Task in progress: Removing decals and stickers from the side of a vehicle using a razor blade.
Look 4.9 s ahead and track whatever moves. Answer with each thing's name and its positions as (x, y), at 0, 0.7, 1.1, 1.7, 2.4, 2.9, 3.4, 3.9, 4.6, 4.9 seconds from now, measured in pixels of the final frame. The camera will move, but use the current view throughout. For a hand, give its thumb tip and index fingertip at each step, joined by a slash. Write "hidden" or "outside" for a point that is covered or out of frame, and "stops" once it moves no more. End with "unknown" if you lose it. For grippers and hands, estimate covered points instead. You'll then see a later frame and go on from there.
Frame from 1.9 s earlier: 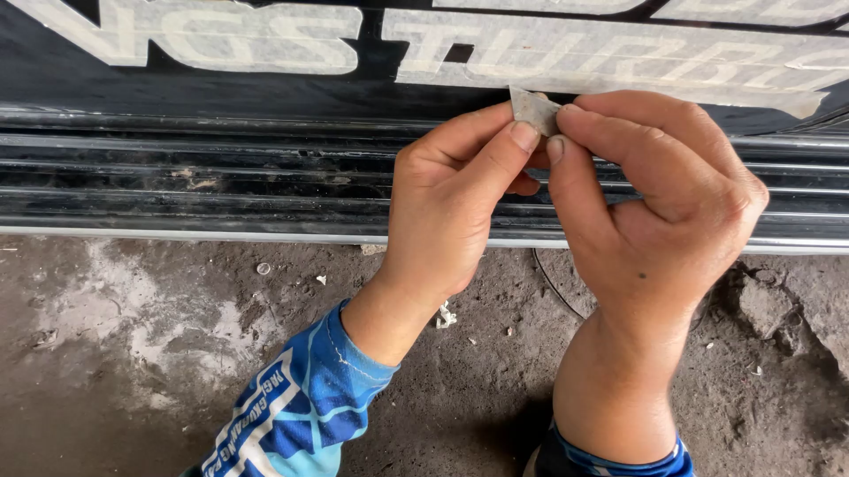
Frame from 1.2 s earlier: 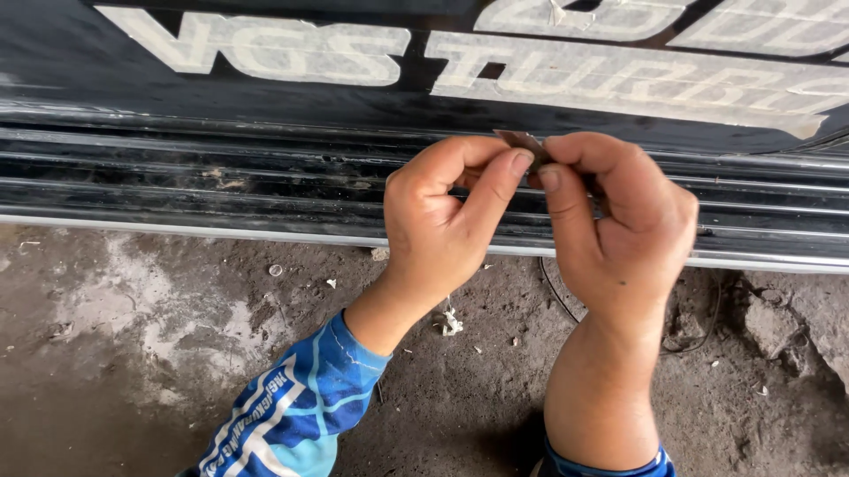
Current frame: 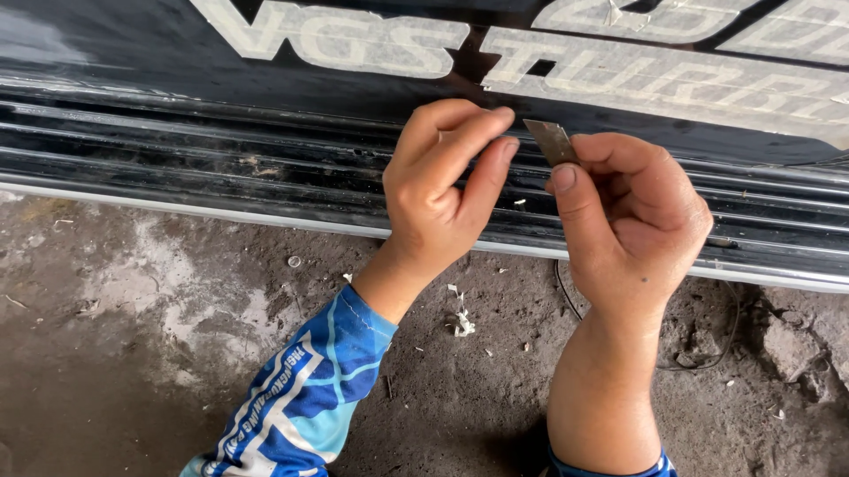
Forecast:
metal razor blade: (554, 144) (571, 144) (589, 145) (589, 147) (611, 144) (617, 143) (632, 142) (653, 141) (689, 145) (692, 150)
strip of white masking tape: (507, 89) (508, 87) (499, 93) (522, 107) (524, 104) (526, 88) (535, 99) (562, 138) (595, 159) (562, 143)
left hand: (508, 139)/(505, 108) (509, 103)/(488, 81) (504, 104)/(493, 112) (531, 132)/(522, 143) (546, 135)/(518, 126) (542, 96)/(515, 120) (545, 116)/(524, 138) (563, 155)/(569, 144) (614, 201)/(622, 198) (591, 176)/(573, 139)
right hand: (564, 167)/(584, 156) (577, 162)/(603, 141) (596, 164)/(622, 145) (596, 165)/(620, 145) (620, 158)/(639, 147) (626, 158)/(648, 144) (637, 157)/(659, 146) (658, 160)/(678, 153) (702, 160)/(708, 163) (704, 165)/(710, 168)

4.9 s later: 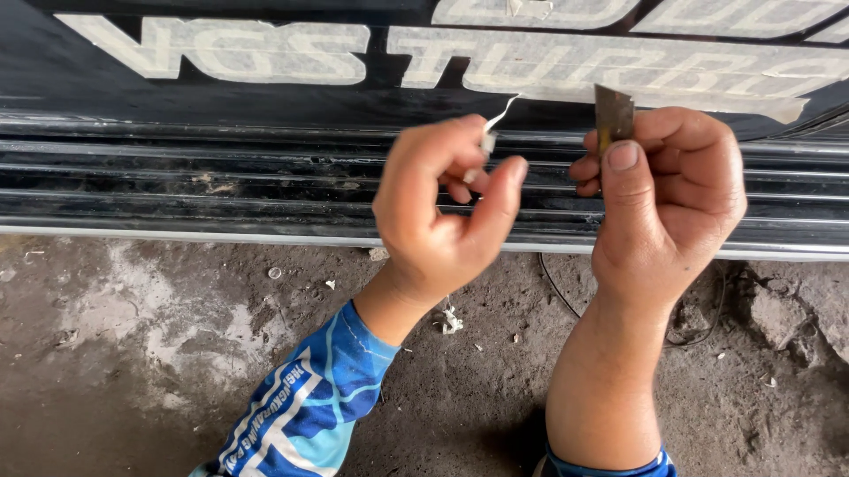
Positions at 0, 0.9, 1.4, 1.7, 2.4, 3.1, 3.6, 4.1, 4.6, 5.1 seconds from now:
metal razor blade: (614, 123) (649, 129) (633, 126) (595, 139) (606, 130) (554, 138) (523, 142) (522, 144) stops
strip of white masking tape: (492, 130) (480, 127) (489, 136) (498, 135) (515, 96) (499, 116) (502, 114) (497, 117) (505, 111) (505, 110)
left hand: (512, 161)/(481, 126) (509, 155)/(540, 101) (525, 157)/(537, 107) (511, 154)/(565, 104) (530, 153)/(518, 103) (503, 124)/(488, 118) (481, 128)/(482, 113) (476, 129)/(479, 114) (474, 131)/(492, 105) (471, 130)/(492, 104)
right hand: (626, 138)/(635, 139) (661, 142)/(669, 146) (645, 145)/(652, 141) (608, 163)/(606, 159) (611, 161)/(619, 147) (555, 166)/(564, 136) (518, 170)/(539, 131) (521, 171)/(536, 135) (519, 167)/(526, 142) (517, 166)/(523, 141)

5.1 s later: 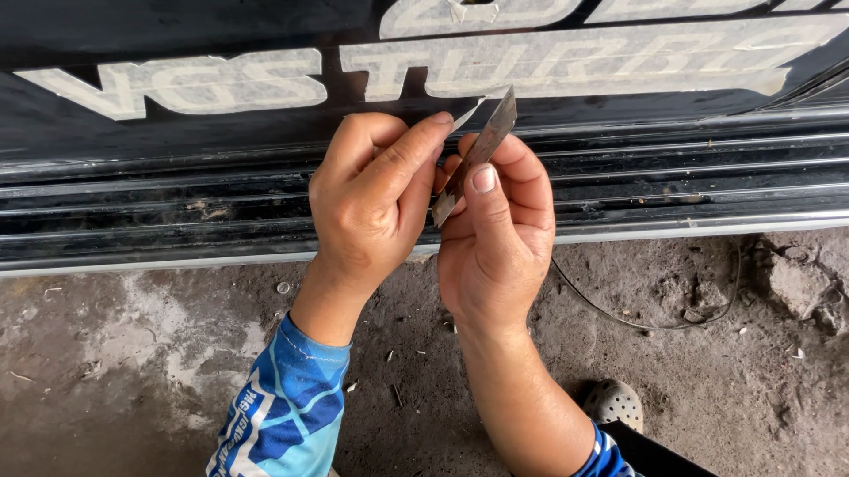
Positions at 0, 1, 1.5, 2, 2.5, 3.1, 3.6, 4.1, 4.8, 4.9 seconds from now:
metal razor blade: (480, 151) (480, 150) (480, 148) (475, 146) (466, 146) (465, 149) (462, 151) (644, 195) (666, 355) (660, 358)
strip of white masking tape: (463, 118) (462, 120) (462, 120) (460, 119) (460, 120) (462, 118) (466, 115) (519, 171) (524, 171) (529, 183)
left hand: (433, 141)/(445, 114) (434, 142)/(443, 115) (434, 141)/(443, 117) (432, 142)/(443, 117) (432, 143)/(440, 115) (428, 143)/(440, 124) (433, 143)/(445, 115) (542, 198)/(454, 144) (520, 150)/(502, 148) (533, 153)/(518, 156)
right hand: (484, 174)/(489, 147) (483, 173)/(488, 147) (487, 170)/(484, 144) (482, 171)/(484, 140) (470, 178)/(468, 144) (471, 175)/(457, 138) (472, 175)/(452, 149) (659, 214)/(651, 208) (693, 369)/(682, 347) (688, 373)/(674, 351)

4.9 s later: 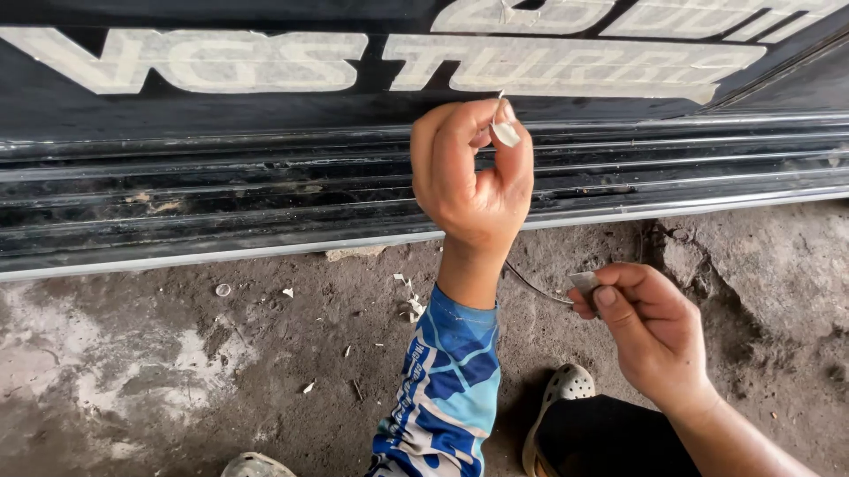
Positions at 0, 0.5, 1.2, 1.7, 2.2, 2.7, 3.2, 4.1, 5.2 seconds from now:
metal razor blade: (585, 286) (589, 264) (589, 259) (585, 264) (590, 138) (563, 104) (539, 112) (536, 108) (523, 111)
strip of white masking tape: (504, 130) (551, 152) (533, 157) (488, 125) (487, 135) (522, 149) (480, 133) stops
left hand: (508, 103)/(498, 103) (560, 128)/(545, 120) (569, 123)/(534, 122) (529, 85)/(507, 122) (512, 104)/(495, 111) (527, 118)/(518, 111) (511, 96)/(486, 117) (511, 92)/(487, 109) (504, 101)/(485, 107)
right hand: (606, 294)/(594, 280) (608, 275)/(599, 259) (605, 269)/(600, 250) (604, 276)/(598, 254) (601, 148)/(617, 147) (577, 111)/(589, 116) (558, 117)/(564, 135) (558, 113)/(561, 137) (521, 127)/(547, 144)

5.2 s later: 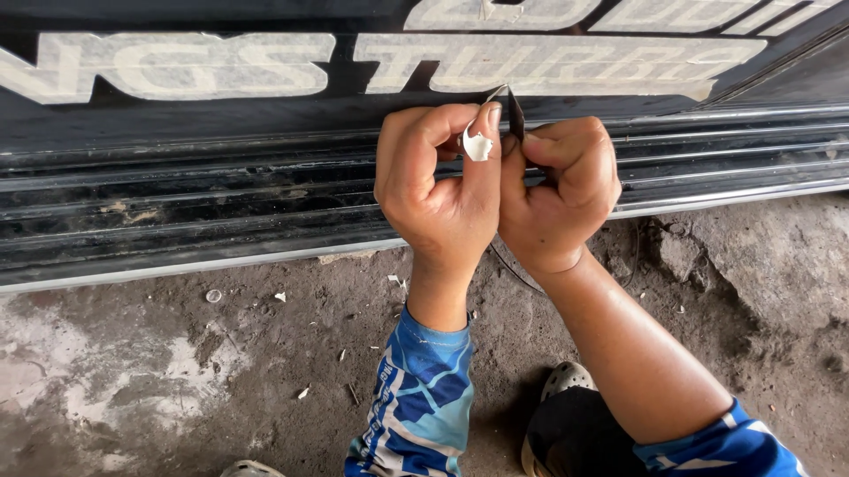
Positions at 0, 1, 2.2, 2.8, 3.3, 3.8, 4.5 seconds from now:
metal razor blade: (515, 117) (515, 110) (522, 107) (532, 104) (544, 104) (554, 104) (564, 100)
strip of white masking tape: (476, 143) (449, 130) (447, 122) stops
left hand: (496, 108)/(477, 115) (490, 101)/(467, 111) (492, 92)/(468, 102) (498, 88)/(471, 101) stops
right hand: (513, 132)/(540, 150) (508, 135)/(534, 154) (542, 119)/(558, 140) (560, 117)/(562, 135) (576, 114)/(578, 136) (587, 112)/(593, 135) (597, 105)/(603, 132)

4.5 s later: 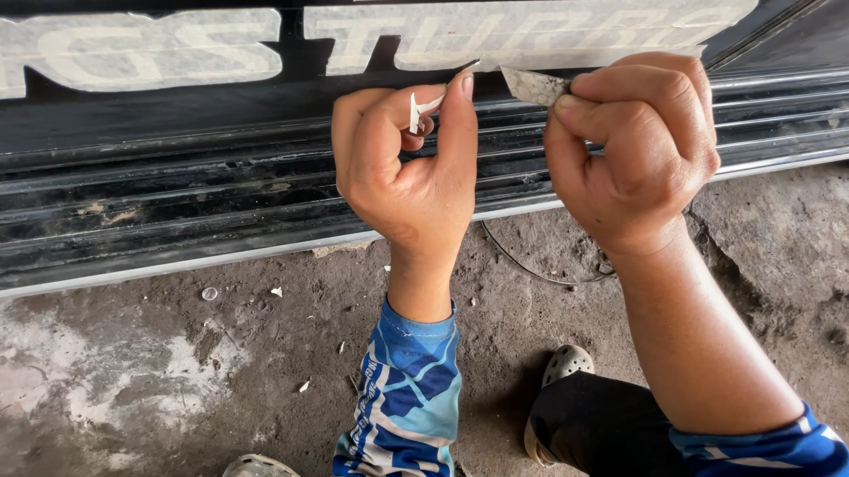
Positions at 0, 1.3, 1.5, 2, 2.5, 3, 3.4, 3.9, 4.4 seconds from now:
metal razor blade: (536, 87) (567, 84) (573, 82) (595, 82) (614, 81) (627, 81) (635, 81) (646, 82) (656, 81)
left hand: (469, 79)/(443, 95) (456, 77)/(436, 94) (456, 77)/(436, 94) (455, 76)/(438, 93) (458, 75)/(441, 91) (457, 74)/(440, 93) stops
right hand: (572, 90)/(577, 118) (602, 89)/(605, 114) (613, 95)/(611, 112) (630, 89)/(630, 114) (650, 98)/(649, 113) (668, 98)/(663, 114) (676, 109)/(669, 118) (684, 112)/(679, 116) (696, 112)/(689, 118)

